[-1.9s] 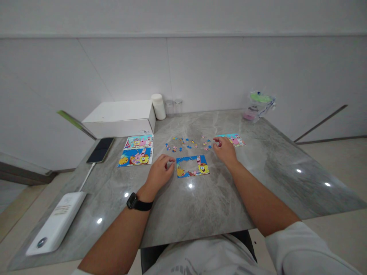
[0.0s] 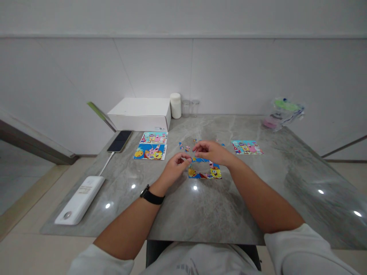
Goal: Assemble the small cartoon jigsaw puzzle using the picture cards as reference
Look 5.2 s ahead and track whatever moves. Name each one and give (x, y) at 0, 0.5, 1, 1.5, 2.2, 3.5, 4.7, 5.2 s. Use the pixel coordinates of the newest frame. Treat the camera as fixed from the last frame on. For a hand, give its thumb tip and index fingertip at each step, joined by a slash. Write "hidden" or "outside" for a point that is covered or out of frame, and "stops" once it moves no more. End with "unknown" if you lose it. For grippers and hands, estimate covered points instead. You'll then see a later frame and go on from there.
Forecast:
yellow and blue puzzle piece: (193, 150) (188, 154) (187, 154) (193, 158) (193, 167) stops
left hand: (191, 159)/(190, 160) (188, 156)/(185, 159) (188, 156)/(184, 159) (187, 164)/(187, 161) (189, 173)/(193, 171) (189, 173)/(194, 171) (187, 166)/(190, 163) (187, 165)/(190, 162)
right hand: (194, 156)/(193, 152) (193, 153)/(190, 148) (190, 157)/(187, 152) (196, 163)/(192, 159) (196, 168)/(193, 168) (196, 166)/(193, 167) (220, 139)/(218, 138) (207, 144)/(208, 144)

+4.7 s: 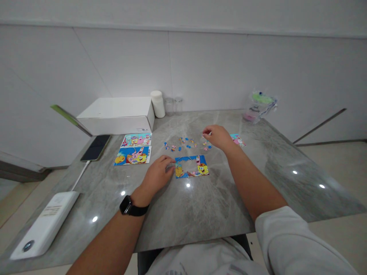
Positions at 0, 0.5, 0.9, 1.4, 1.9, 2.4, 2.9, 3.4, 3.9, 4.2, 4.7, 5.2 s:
orange patterned puzzle piece: (193, 142) (193, 142) (192, 142) (188, 134) (177, 146) (170, 156) (173, 158) (182, 164) (182, 169) stops
left hand: (173, 167)/(176, 163) (173, 166)/(176, 162) (173, 166)/(176, 161) (172, 164)/(176, 159) (173, 160)/(174, 157) (171, 158)/(171, 159) (174, 160)/(173, 161) (179, 171)/(181, 168) (181, 178)/(182, 175) (181, 177)/(183, 175) stops
right hand: (204, 135)/(203, 135) (192, 141)/(194, 142) (194, 143)/(193, 143) (188, 138)/(189, 134) (176, 149)/(178, 148) (172, 157)/(174, 155) (176, 156)/(175, 155) (185, 166)/(184, 166) (186, 170)/(185, 171) stops

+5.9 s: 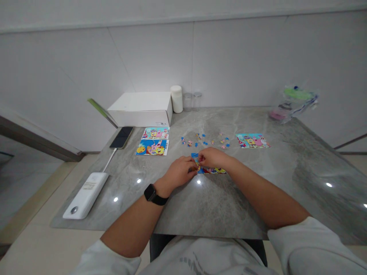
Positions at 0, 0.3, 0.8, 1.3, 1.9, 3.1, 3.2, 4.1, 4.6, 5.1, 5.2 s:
pink and blue puzzle piece: hidden hidden hidden hidden hidden hidden hidden (191, 143) (206, 155) (202, 165) (201, 165)
left hand: (197, 172)/(199, 170) (193, 165)/(195, 163) (181, 150)/(183, 149) (181, 149)/(181, 148) (182, 149)/(182, 148) (181, 149)/(182, 148) (181, 149)/(181, 148) (180, 148)/(181, 147) (191, 158)/(193, 158) (199, 172)/(201, 170) (199, 173)/(201, 170)
right hand: (201, 164)/(201, 164) (204, 154)/(204, 154) (220, 134)/(219, 135) (227, 134)/(228, 135) (216, 142)/(216, 140) (205, 139)/(204, 138) (201, 140)/(199, 139) (193, 146)/(191, 145) (207, 157)/(206, 157) (205, 165)/(203, 165) (204, 166)/(203, 167)

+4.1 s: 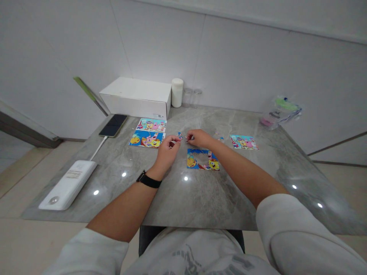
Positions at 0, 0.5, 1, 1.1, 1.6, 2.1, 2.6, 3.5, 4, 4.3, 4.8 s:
pink and blue puzzle piece: (188, 139) (203, 152) (198, 161) stops
left hand: (179, 142)/(180, 141) (189, 154)/(190, 153) (194, 168)/(197, 165) stops
right hand: (189, 142)/(188, 141) (204, 154)/(203, 154) (201, 161)/(199, 162) stops

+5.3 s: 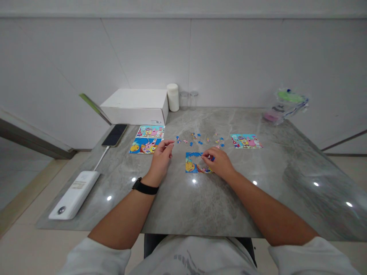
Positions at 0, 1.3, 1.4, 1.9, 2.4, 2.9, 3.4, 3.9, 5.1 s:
blue puzzle piece: (199, 135) (199, 135) (199, 135) (199, 135) (199, 137) (212, 124) (199, 145) (195, 148) (191, 149)
left hand: (173, 146)/(173, 143) (173, 146)/(173, 144) (174, 146)/(173, 144) (176, 147)/(174, 144) (176, 146)/(175, 145) (177, 147)/(177, 145) (186, 144)/(186, 142) (192, 149)/(192, 149) (189, 146)/(190, 147)
right hand: (203, 157)/(203, 159) (204, 136)/(199, 135) (211, 131)/(206, 130) (205, 133)/(204, 133) (200, 139)/(200, 136) (212, 125)/(211, 124) (201, 145)/(199, 146) (197, 149)/(196, 149) (196, 153)/(193, 151)

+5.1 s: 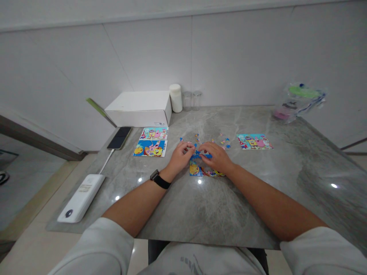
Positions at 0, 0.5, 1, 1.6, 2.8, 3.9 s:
blue puzzle piece: (196, 151) (194, 158) stops
left hand: (193, 148)/(194, 149) (192, 155)/(191, 154) (192, 157)/(191, 157) (193, 158)/(190, 157) (193, 159)/(191, 156) (184, 144)/(185, 144)
right hand: (201, 155)/(197, 153) (198, 161)/(195, 162) (197, 161)/(194, 162) (203, 159)/(196, 161) (202, 160)/(196, 162) (216, 143)/(211, 138)

